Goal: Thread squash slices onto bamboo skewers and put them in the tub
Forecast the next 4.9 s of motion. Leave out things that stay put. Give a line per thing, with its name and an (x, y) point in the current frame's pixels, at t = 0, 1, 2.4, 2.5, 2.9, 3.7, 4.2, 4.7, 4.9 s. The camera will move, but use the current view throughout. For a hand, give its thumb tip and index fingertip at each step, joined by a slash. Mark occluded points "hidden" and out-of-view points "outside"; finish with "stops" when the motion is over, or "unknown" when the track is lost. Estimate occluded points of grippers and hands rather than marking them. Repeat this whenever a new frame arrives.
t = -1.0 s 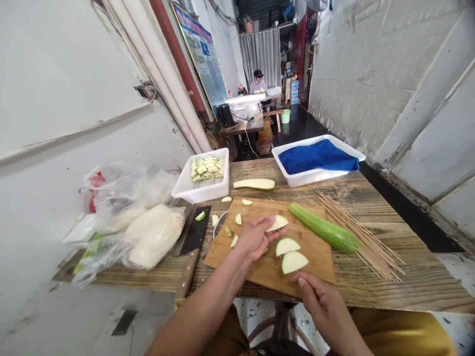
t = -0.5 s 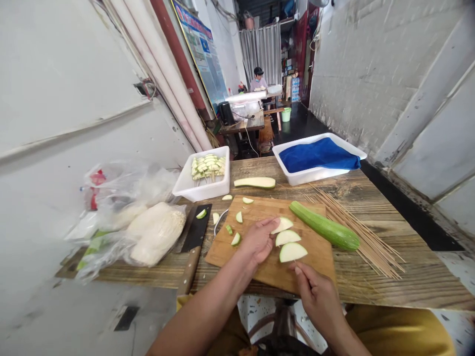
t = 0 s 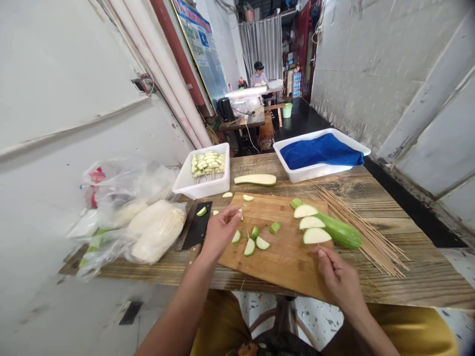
bamboo skewer with squash slices: (315, 232) (293, 251) (280, 260) (280, 261) (281, 262) (282, 259) (280, 253) (278, 239) (277, 231)
half-moon squash slice: (305, 211) (278, 227) (264, 240) (264, 241) (265, 242) (266, 239) (265, 233) (266, 218) (268, 211)
small half-moon squash slice: (240, 214) (246, 227) (250, 222) (250, 222) (253, 225) (257, 227) (257, 222) (262, 207) (263, 201)
left hand: (245, 214)/(243, 207) (242, 228)/(246, 226) (248, 219)/(252, 216) (249, 220)/(252, 215) (252, 223)/(256, 219) (258, 226)/(261, 220) (256, 222)/(260, 216) (266, 224)/(273, 220) (278, 231)/(284, 231)
right hand: (320, 254)/(312, 251) (304, 277)/(296, 269) (295, 288)/(284, 283) (296, 288)/(284, 283) (294, 286)/(284, 288) (295, 283)/(287, 287) (292, 276)/(284, 278) (286, 264)/(278, 265) (284, 256)/(276, 257)

